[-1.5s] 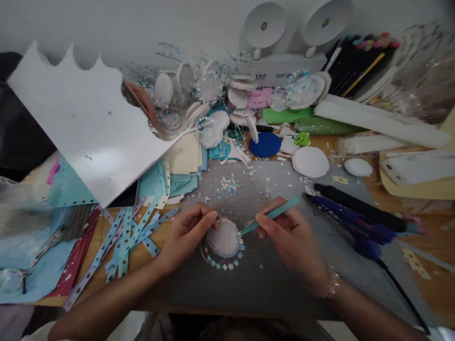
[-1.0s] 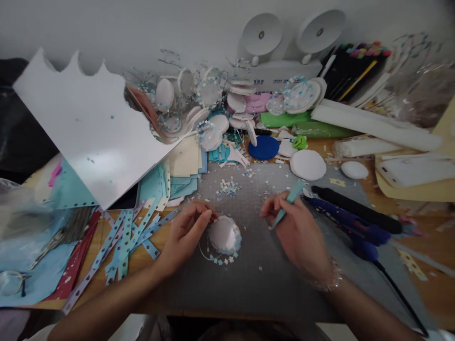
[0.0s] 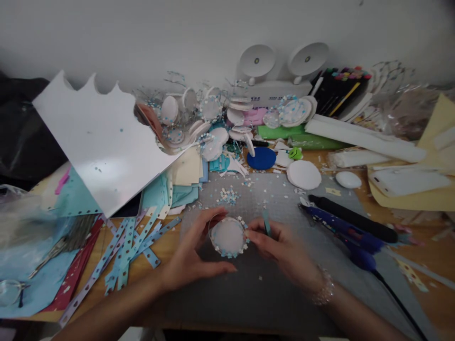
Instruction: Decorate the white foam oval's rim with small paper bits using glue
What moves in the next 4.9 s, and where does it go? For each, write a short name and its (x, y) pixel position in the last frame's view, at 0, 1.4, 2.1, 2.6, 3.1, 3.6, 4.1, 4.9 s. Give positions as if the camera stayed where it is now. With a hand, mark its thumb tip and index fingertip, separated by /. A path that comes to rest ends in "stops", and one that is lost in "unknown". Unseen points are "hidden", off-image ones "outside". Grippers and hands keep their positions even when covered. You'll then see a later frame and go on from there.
white foam oval with decorated wire rim: (229, 236) (231, 241) (234, 246) (231, 246) (230, 252) (228, 250) (228, 246) (224, 255)
teal tweezers: (267, 225) (274, 250) (267, 255) (265, 258) (260, 269) (264, 242) (270, 230) (267, 242)
left hand: (232, 273)/(222, 212) (231, 269)/(227, 241) (235, 278)/(235, 240) (236, 279)/(237, 234) (232, 267)/(237, 236) (241, 291)/(236, 230) (237, 263)/(238, 232) (240, 289)/(240, 234)
right hand: (246, 230)/(246, 237) (252, 239)/(238, 235) (250, 244)/(234, 251) (252, 248)/(232, 252) (241, 255)/(234, 256) (239, 242)/(234, 238) (243, 233)/(240, 229) (235, 245)/(230, 241)

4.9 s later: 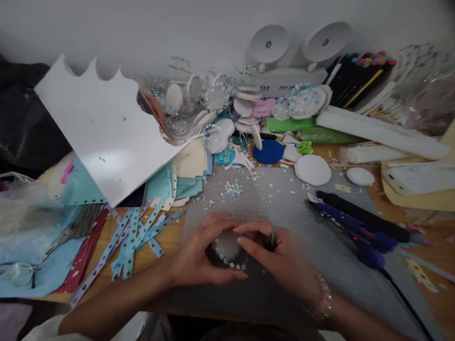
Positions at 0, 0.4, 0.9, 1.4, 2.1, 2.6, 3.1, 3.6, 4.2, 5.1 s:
white foam oval with decorated wire rim: (228, 247) (228, 256) (227, 257) (226, 257) (225, 260) (231, 235) (230, 227) (233, 232) (231, 231) (232, 238)
teal tweezers: (272, 236) (260, 254) (257, 263) (249, 278) (250, 288) (288, 219) (282, 217) (284, 222) stops
left hand: (244, 281)/(245, 228) (244, 284)/(248, 239) (244, 281)/(248, 251) (244, 282)/(248, 247) (243, 287)/(250, 257) (239, 268)/(236, 222) (222, 230)/(232, 203) (228, 251)/(239, 211) (231, 253)/(236, 210) (235, 255)/(239, 219)
right hand: (240, 239)/(234, 234) (241, 249)/(229, 248) (249, 248)/(231, 255) (241, 255)/(229, 256) (235, 257)/(233, 263) (259, 214)/(253, 216) (253, 219)/(250, 220) (252, 221)/(252, 226) (253, 224)/(250, 226) (255, 219)/(252, 227)

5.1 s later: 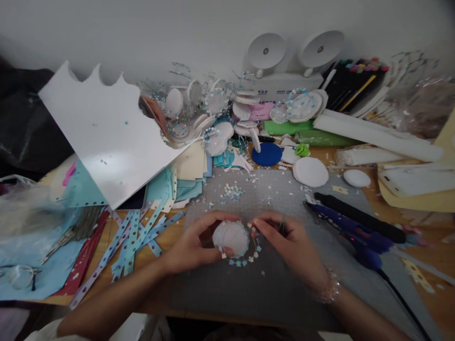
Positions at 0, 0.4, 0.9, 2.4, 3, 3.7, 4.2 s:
white foam oval with decorated wire rim: (232, 240) (233, 246) (229, 231) (232, 228) (234, 217) (226, 218) (232, 214)
teal tweezers: (282, 224) (272, 232) (278, 232) (275, 228) (276, 241) (270, 247) (269, 251)
left hand: (234, 256)/(238, 221) (233, 261)/(241, 227) (232, 242)/(233, 213) (236, 258)/(231, 206) (221, 223)/(225, 221) (228, 244)/(230, 264) (223, 234)/(224, 220)
right hand: (254, 221)/(251, 228) (252, 229)/(250, 234) (252, 230)/(259, 247) (251, 226)/(255, 246) (251, 234)/(252, 245) (252, 235)/(246, 238) (249, 238)/(247, 243)

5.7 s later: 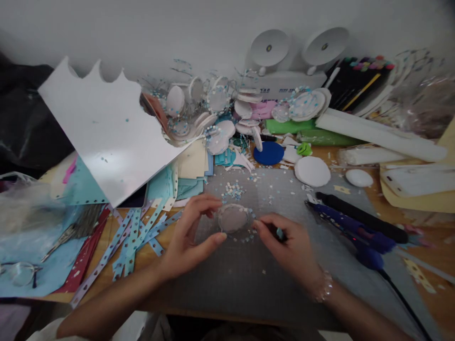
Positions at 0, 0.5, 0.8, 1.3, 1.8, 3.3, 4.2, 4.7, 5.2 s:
white foam oval with decorated wire rim: (233, 219) (234, 233) (234, 236) (233, 236) (232, 256) (223, 273) (231, 262) stops
teal tweezers: (279, 233) (281, 229) (280, 232) (280, 235) (302, 216) (253, 239) (252, 241) (277, 208) (265, 204)
left hand: (224, 236)/(223, 207) (238, 268)/(237, 208) (237, 269)/(238, 211) (237, 267)/(237, 215) (238, 280)/(242, 228) (221, 234)/(219, 234) (197, 211)/(205, 213) (224, 230)/(224, 233) (216, 225)/(224, 226)
right hand: (256, 224)/(254, 233) (255, 224)/(254, 238) (253, 229)/(252, 241) (254, 228)/(250, 244) (301, 195)/(281, 212) (242, 243)/(242, 238) (244, 240)/(241, 239) (262, 200)/(263, 199) (257, 202)/(256, 206)

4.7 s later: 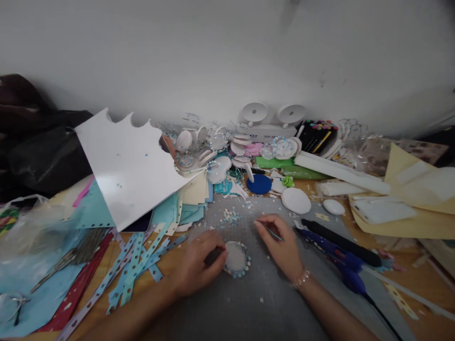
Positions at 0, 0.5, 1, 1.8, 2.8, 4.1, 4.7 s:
teal tweezers: (270, 232) (260, 228) (264, 230) (266, 231) (255, 243) (256, 245) (257, 247)
left hand: (226, 252)/(226, 255) (218, 246)/(226, 247) (218, 243)/(225, 246) (219, 242)/(225, 245) (222, 242)/(223, 246) (225, 246)/(227, 247) (224, 244)/(228, 249)
right hand: (257, 224)/(258, 224) (253, 226)/(252, 230) (256, 226)/(257, 230) (260, 225)/(264, 238) (255, 238)/(260, 251) (253, 240)/(259, 252) (253, 243)/(257, 252)

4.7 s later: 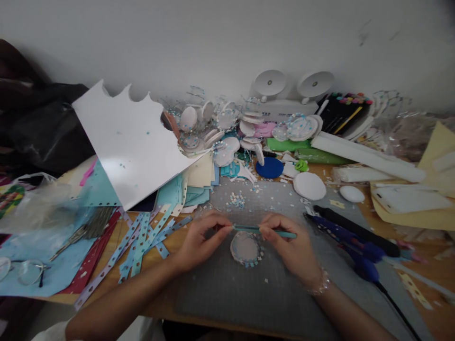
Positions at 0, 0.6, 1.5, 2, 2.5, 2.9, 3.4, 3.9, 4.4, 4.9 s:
white foam oval with decorated wire rim: (245, 247) (245, 247) (240, 244) (237, 242) (362, 221) (247, 248) stops
teal tweezers: (264, 231) (266, 232) (229, 260) (214, 261) (211, 259) (208, 265) (212, 264) (212, 263) (214, 263) (217, 266)
blue hot glue gun: (350, 242) (350, 242) (350, 242) (350, 242) (350, 242) (350, 242) (350, 242) (390, 226) (289, 216) (281, 226)
left hand: (230, 226)/(233, 232) (231, 228)/(233, 232) (225, 230)/(224, 247) (224, 230)/(221, 250) (222, 229)/(217, 247) (224, 237)/(218, 256) (228, 241)/(219, 255) (227, 239)/(218, 254) (230, 241)/(221, 259) (235, 250)/(220, 267)
right hand: (261, 227)/(265, 237) (261, 226)/(267, 239) (233, 261)/(224, 260) (251, 240)/(251, 246) (400, 257)/(384, 249) (269, 253)/(264, 255) unknown

